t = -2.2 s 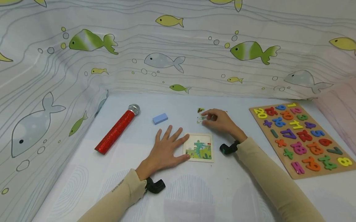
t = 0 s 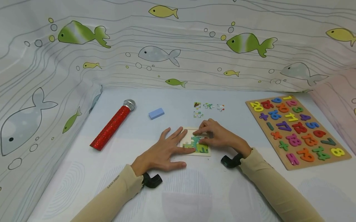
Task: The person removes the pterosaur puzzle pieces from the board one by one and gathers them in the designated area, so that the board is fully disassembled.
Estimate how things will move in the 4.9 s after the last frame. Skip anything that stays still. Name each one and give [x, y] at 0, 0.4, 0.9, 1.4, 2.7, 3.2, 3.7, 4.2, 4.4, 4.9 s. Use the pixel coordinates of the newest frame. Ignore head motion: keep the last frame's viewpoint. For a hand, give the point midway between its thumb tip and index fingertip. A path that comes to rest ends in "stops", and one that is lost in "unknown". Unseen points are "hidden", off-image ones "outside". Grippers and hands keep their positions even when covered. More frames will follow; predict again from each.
teal pterosaur body puzzle piece: [196, 141] [196, 141] [196, 141] [196, 141] [196, 139] [196, 140] [195, 140] [195, 139] [195, 139] [200, 132]
right hand: [193, 140] [194, 140] [194, 140] [194, 140] [194, 137] [194, 138] [194, 137] [194, 136] [193, 135] [198, 126]

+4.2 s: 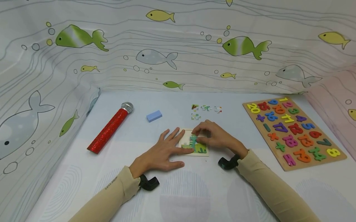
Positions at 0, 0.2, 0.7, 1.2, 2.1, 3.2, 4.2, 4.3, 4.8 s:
teal pterosaur body puzzle piece: [192, 141] [193, 141] [197, 134] [208, 123] [208, 120] stops
right hand: [191, 138] [191, 137] [196, 129] [207, 118] [206, 116] [202, 120] [203, 118] [203, 120] [199, 140]

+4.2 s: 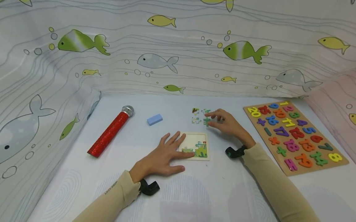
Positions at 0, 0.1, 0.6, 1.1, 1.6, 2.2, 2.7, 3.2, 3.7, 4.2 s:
teal puzzle piece with red spot: [202, 145] [202, 145] [202, 145] [201, 145] [201, 145] [201, 144] [209, 131] [217, 126] [218, 123] [218, 123]
right hand: [204, 121] [204, 123] [200, 143] [198, 148] [198, 148] [197, 147] [205, 132] [215, 127] [217, 125] [217, 124]

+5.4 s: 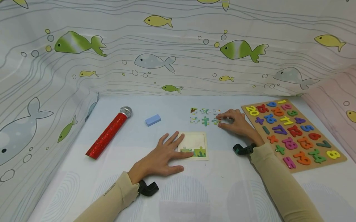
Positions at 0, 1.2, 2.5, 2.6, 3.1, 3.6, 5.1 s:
green corner puzzle piece: [185, 151] [185, 151] [185, 151] [185, 151] [185, 151] [185, 151] [187, 158]
right hand: [215, 122] [189, 149] [188, 148] [188, 149] [190, 153] [190, 153] [185, 158]

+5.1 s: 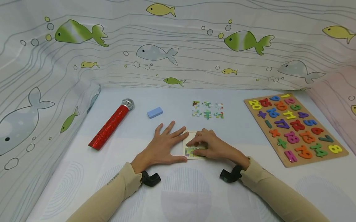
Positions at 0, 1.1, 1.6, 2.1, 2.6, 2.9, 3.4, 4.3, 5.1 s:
green corner puzzle piece: [189, 151] [189, 151] [196, 128] [196, 124] stops
right hand: [187, 151] [186, 148] [194, 125] [194, 121] [192, 126] [192, 126] [191, 125] [195, 141] [197, 153]

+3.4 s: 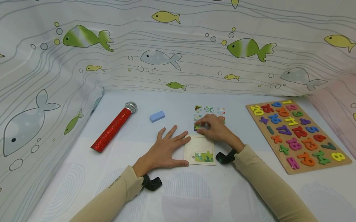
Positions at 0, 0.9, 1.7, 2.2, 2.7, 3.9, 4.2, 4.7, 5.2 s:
green and teal edge puzzle piece: [199, 157] [199, 157] [200, 157] [200, 156] [200, 157] [199, 157] [199, 156] [203, 150] [212, 134]
right hand: [193, 129] [197, 145] [199, 157] [197, 156] [197, 157] [197, 157] [197, 156] [201, 148] [210, 132]

